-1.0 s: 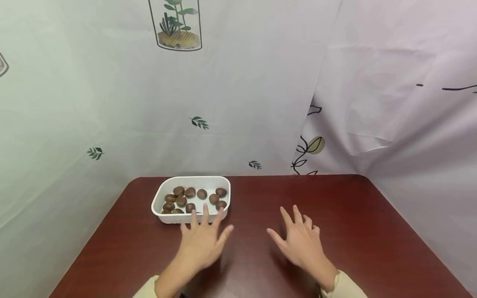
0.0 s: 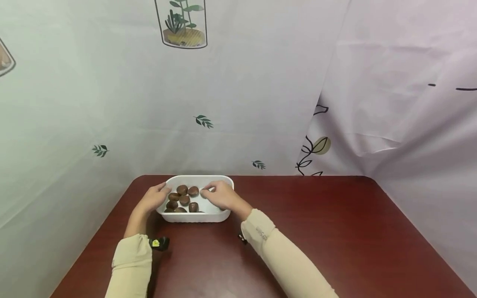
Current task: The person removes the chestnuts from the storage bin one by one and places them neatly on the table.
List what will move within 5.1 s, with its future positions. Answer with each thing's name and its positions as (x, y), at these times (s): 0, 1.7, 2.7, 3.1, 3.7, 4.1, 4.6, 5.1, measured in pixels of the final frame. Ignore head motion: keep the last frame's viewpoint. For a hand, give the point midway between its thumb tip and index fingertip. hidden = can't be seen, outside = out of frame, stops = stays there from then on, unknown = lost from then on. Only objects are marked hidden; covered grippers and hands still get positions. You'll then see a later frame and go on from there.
brown chestnut: (194, 207) (210, 198) (249, 201) stops
right hand: (197, 192) (206, 197) (247, 202) (248, 204) (244, 192) (219, 187) (182, 201) (177, 206)

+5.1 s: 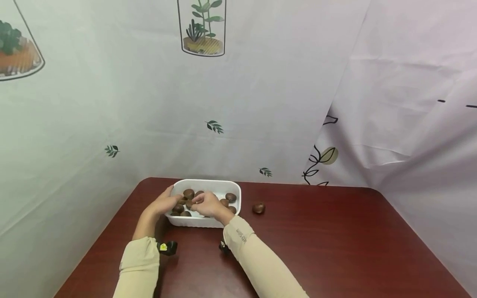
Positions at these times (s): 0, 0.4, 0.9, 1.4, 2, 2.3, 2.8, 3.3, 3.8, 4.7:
brown chestnut: hidden hidden hidden (199, 212) (232, 197) (254, 197) (275, 205) (272, 210) (272, 209) hidden
right hand: (186, 209) (191, 215) (189, 220) (190, 214) (227, 197) (247, 197) (270, 204) (268, 210) (271, 209) (225, 190)

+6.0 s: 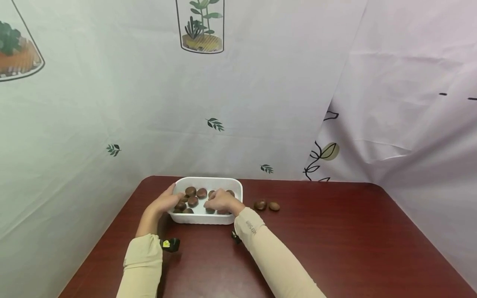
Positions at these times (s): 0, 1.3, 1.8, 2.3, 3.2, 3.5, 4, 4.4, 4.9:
brown chestnut: (210, 209) (218, 198) (272, 194) (286, 204) stops
right hand: (201, 208) (208, 198) (267, 197) (281, 205) (281, 198) (259, 190) (220, 194) (215, 195) (212, 203)

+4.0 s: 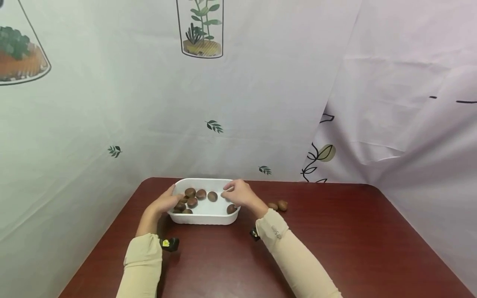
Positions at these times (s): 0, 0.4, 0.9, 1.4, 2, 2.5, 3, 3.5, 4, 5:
brown chestnut: (232, 209) (232, 209) (232, 209) (219, 209) (204, 209) (217, 201) (257, 197) (289, 199) (294, 204) hidden
right hand: (219, 194) (214, 195) (211, 203) (203, 212) (194, 214) (210, 205) (252, 200) (285, 200) (292, 206) (248, 187)

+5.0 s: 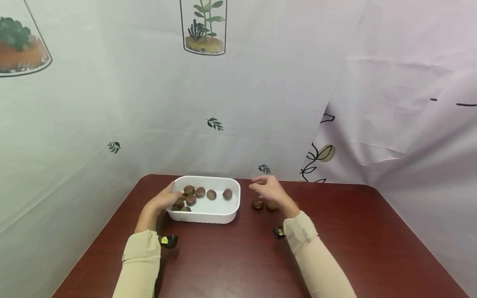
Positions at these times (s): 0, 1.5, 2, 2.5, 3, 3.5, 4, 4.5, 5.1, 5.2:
brown chestnut: (227, 195) (214, 207) (205, 207) (213, 203) (242, 203) (256, 212) (257, 215) stops
left hand: (176, 190) (177, 189) (176, 190) (180, 190) (178, 190) (181, 190) (182, 189) (187, 190) stops
right hand: (248, 186) (202, 204) (197, 210) (206, 204) (237, 205) (253, 213) (255, 216) (259, 213) (235, 199) (226, 199)

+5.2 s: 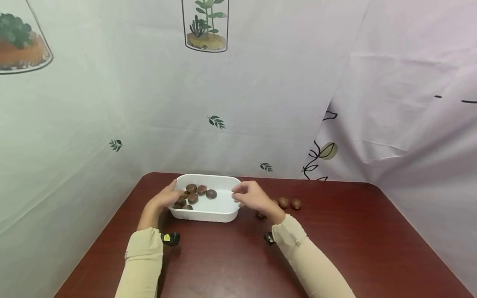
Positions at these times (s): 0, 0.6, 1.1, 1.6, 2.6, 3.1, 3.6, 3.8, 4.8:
brown chestnut: (187, 207) (187, 207) (187, 207) (187, 207) (195, 204) (220, 202) (258, 206) (272, 208) (275, 213)
left hand: (188, 188) (176, 187) stops
right hand: (228, 197) (195, 203) (184, 205) (179, 210) (186, 208) (212, 207) (251, 209) (265, 211) (271, 215)

